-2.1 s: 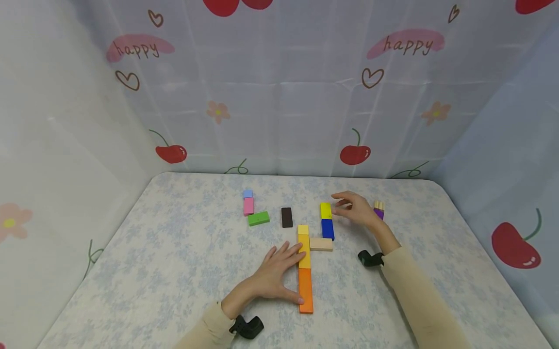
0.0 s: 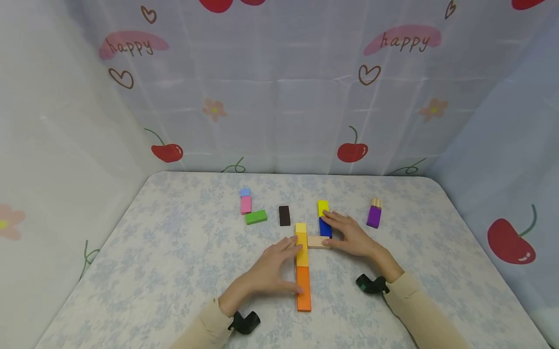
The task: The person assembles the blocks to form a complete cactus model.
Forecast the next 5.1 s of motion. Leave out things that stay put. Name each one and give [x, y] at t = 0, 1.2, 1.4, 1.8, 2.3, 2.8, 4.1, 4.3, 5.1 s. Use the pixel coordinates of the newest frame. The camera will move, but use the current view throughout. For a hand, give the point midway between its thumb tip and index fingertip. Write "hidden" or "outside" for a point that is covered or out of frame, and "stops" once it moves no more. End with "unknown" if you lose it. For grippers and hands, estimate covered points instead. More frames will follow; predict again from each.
dark brown block: [285, 215] [285, 215] [284, 215] [285, 215] [290, 205] [298, 208] [300, 214] stops
left hand: [305, 265] [286, 214] [285, 213] [285, 214] [290, 204] [298, 207] stops

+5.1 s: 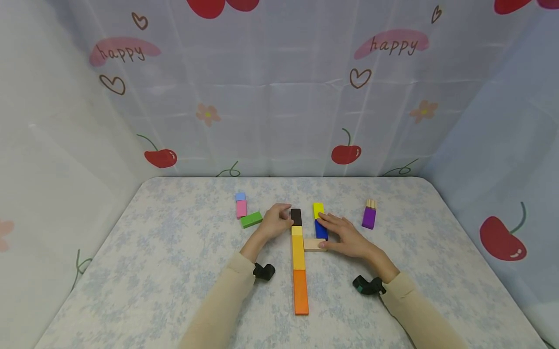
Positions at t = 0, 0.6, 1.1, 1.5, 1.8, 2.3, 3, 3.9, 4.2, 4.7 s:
left hand: [295, 213] [302, 236] unknown

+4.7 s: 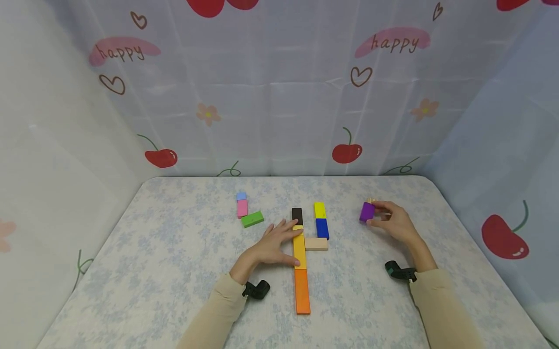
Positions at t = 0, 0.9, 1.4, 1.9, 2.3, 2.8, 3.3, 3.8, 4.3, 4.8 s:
purple block: [367, 212] [317, 183] [300, 191] [298, 197] stops
right hand: [372, 211] [322, 183] [304, 189] [301, 196] [300, 197] [300, 199] [300, 198] [308, 194] [334, 193] [361, 192]

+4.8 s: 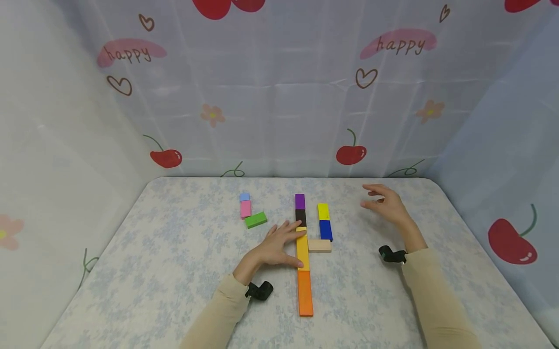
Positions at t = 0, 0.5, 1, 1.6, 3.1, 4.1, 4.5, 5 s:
small ridged wooden piece: [377, 205] [377, 205] [376, 204] [376, 205] [333, 182] [302, 182] [300, 187] [300, 188]
right hand: [365, 194] [379, 198] [380, 202] [380, 204] [338, 182] [306, 182] [304, 185] [304, 188]

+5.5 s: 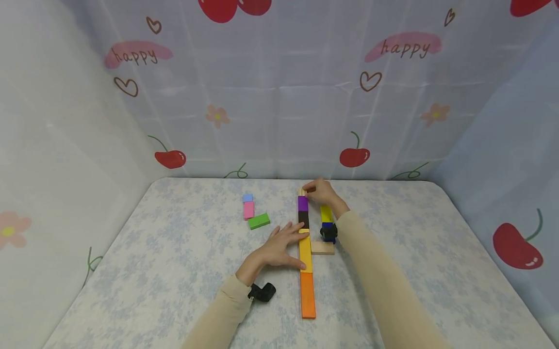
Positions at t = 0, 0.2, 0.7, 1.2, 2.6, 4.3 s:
right hand: [307, 191] [307, 190] [312, 184] [323, 191] [329, 232] unknown

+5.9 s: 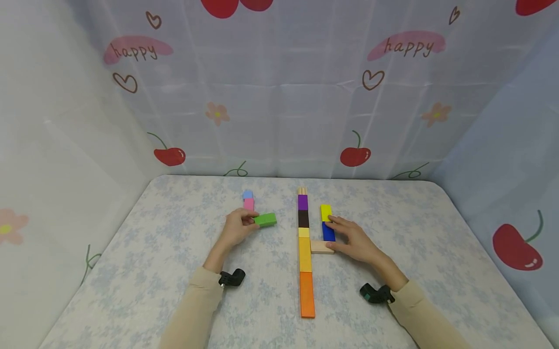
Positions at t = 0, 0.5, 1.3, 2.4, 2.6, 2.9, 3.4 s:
green block: [266, 220] [282, 224] [287, 228] stops
left hand: [261, 221] [278, 223] [283, 227] [284, 228] [284, 228] [283, 227] [257, 207]

